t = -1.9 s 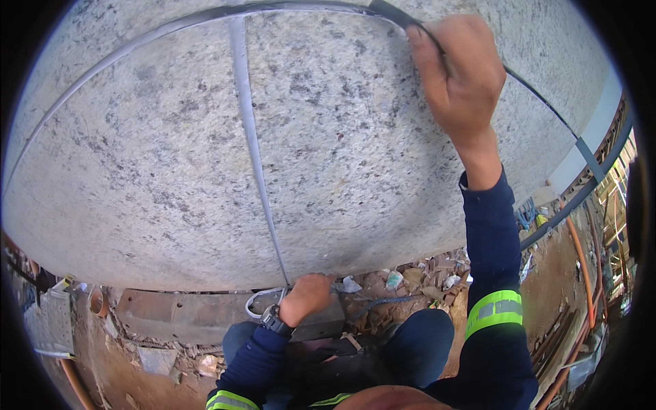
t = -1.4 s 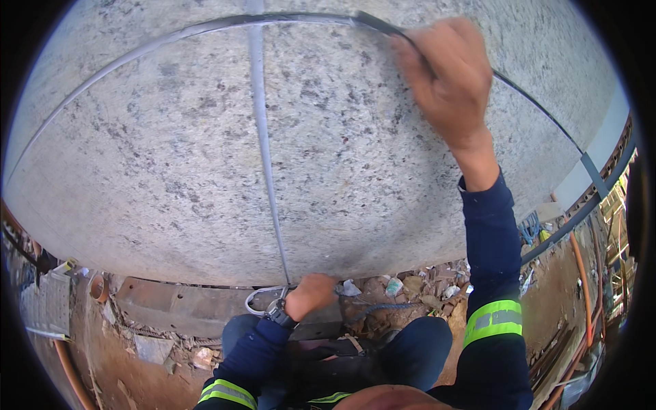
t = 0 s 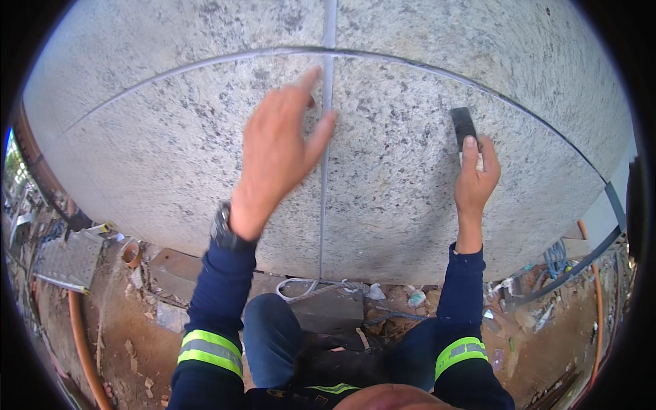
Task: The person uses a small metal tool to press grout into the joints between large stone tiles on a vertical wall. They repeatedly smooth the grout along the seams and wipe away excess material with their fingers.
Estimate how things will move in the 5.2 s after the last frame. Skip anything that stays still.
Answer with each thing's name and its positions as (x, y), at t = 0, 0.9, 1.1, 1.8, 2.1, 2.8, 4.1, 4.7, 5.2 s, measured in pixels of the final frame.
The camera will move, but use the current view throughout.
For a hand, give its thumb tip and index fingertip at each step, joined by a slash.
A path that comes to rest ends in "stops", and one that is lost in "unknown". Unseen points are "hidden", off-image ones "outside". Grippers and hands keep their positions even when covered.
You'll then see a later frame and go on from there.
flat metal scraper with white taped handle: (465, 133) (494, 133) (531, 143) (564, 160) (519, 110) (509, 94) (506, 99) (468, 122) (477, 88)
left hand: (332, 113)/(317, 76) (359, 107)/(365, 61) (402, 120)/(412, 70) (388, 53)/(400, 25) outside outside outside (475, 124)/(457, 109) (475, 95)/(474, 87)
right hand: (468, 139)/(464, 148) (503, 135)/(487, 139) (537, 150)/(523, 150) (565, 166)/(551, 158) (525, 117)/(524, 112) (510, 98)/(520, 104) (513, 104)/(522, 110) (469, 128)/(447, 137) (459, 128)/(445, 129)

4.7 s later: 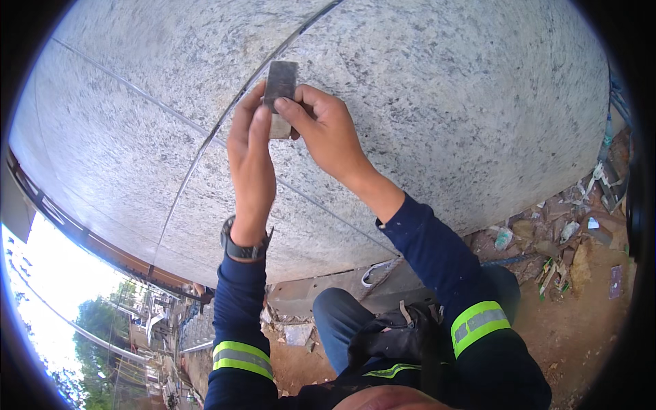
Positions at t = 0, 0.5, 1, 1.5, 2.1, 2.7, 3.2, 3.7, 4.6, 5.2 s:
flat metal scraper with white taped handle: (280, 96) (277, 59) (280, 55) (244, 97) (287, 132) (371, 39) (378, 46) (376, 44) (431, 12) (433, 13)
left hand: (260, 109)/(275, 94) (283, 63)/(273, 62) (285, 64)/(276, 75) (247, 103)/(246, 114) (292, 132)/(288, 120) (308, 102)/(278, 70) (282, 109)/(250, 75) (313, 20)/outside (308, 64)/(269, 21) (209, 161)/(201, 157)
right hand: (277, 105)/(283, 121) (307, 92)/(311, 99) (313, 98)/(316, 100) (315, 98)/(318, 103) (293, 127)/(294, 132) (378, 40)/(378, 45) (388, 46)/(387, 49) (385, 42)/(385, 46) (443, 19)/(437, 18) (443, 18)/(440, 19)

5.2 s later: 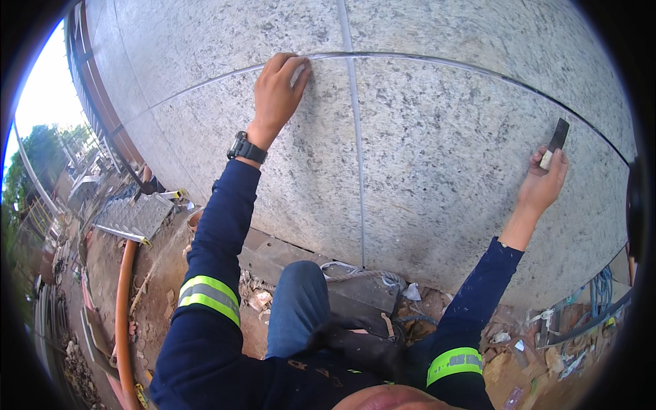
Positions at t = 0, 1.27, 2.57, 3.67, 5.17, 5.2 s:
flat metal scraper with white taped handle: (556, 142) (389, 65) (316, 45) (310, 51) hidden hidden
left hand: (308, 70)/(304, 59) (346, 158)/(324, 139) (337, 160)/(322, 137) (302, 50)/(296, 53) (318, 64)/(310, 57) (317, 62)/(310, 57)
right hand: (558, 153)/(555, 148) (396, 72)/(395, 57) (319, 40)/(324, 34) (298, 30)/(299, 29) (425, 115)/(417, 110) (430, 138)/(422, 133)

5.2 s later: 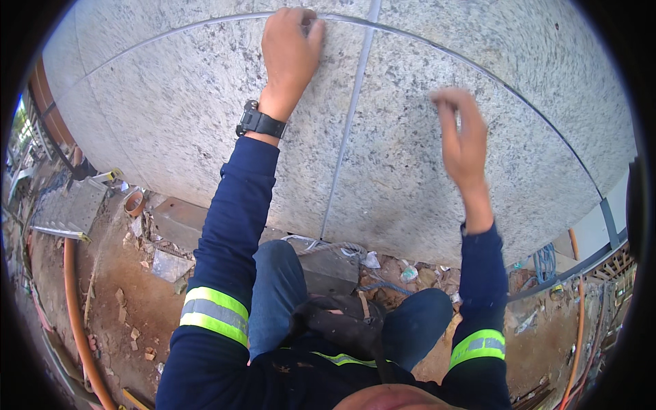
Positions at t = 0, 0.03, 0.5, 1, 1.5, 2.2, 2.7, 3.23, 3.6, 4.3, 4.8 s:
flat metal scraper with white taped handle: hidden hidden (394, 196) (392, 199) (390, 199) (390, 209) (372, 209) (381, 207) (392, 211) (383, 211) (381, 213)
left hand: (321, 24)/(311, 16) (320, 22)/(310, 16) (318, 19)/(309, 17) (314, 21)/(309, 20) (303, 6)/(299, 6) (307, 17)/(301, 14) (312, 18)/(304, 16) (351, 65)/(344, 66) (312, 29)/(304, 13) (305, 20)/(300, 17) (309, 18)/(307, 15)
right hand: (442, 104)/(434, 98) (438, 124)/(431, 119) (410, 197)/(404, 192) (406, 200)/(401, 194) (405, 199)/(399, 193) (405, 210)/(401, 203) (388, 209)/(383, 202) (396, 207)/(390, 200) (406, 212)/(400, 204) (400, 210)/(394, 204) (396, 212)/(391, 205)

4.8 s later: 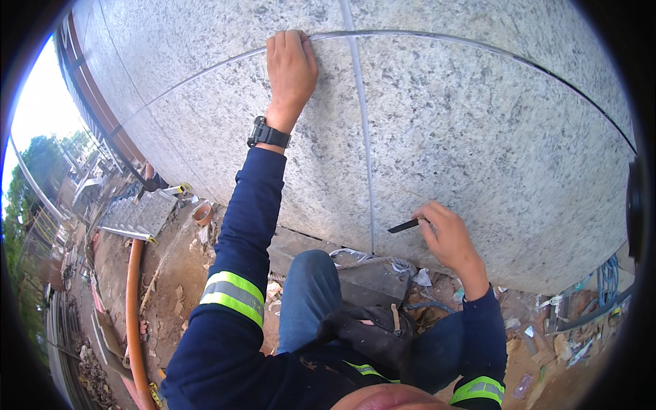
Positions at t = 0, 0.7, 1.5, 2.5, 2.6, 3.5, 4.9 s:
flat metal scraper with white taped handle: (409, 224) (406, 222) (407, 221) (409, 222) (407, 221) (441, 158) (319, 16)
right hand: (424, 223)/(419, 216) (422, 220)/(416, 214) (424, 220)/(417, 213) (425, 220)/(419, 214) (423, 219)/(417, 212) (448, 167)/(448, 154) (324, 38)/(318, 31)

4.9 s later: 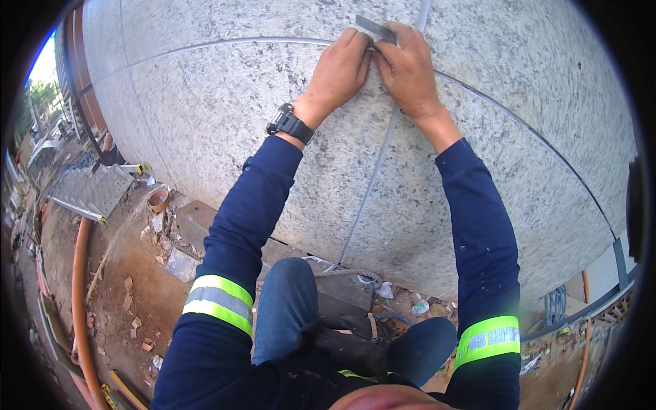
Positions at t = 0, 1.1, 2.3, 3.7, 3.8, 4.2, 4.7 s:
flat metal scraper with white taped handle: (382, 32) (382, 157) (354, 58) (334, 98) (344, 166) (379, 223) (375, 232)
left hand: (369, 53)/(368, 45) (359, 49)/(355, 41) (366, 39)/(361, 35) (370, 58)/(357, 53) (371, 64)/(358, 61) (346, 56)/(331, 55) (395, 62)/(373, 68)
right hand: (377, 54)/(376, 45) (377, 169)/(373, 152) (361, 58)/(347, 66) (340, 97)/(335, 109) (347, 166)/(345, 172) (383, 228)/(386, 225) (381, 237)/(381, 231)

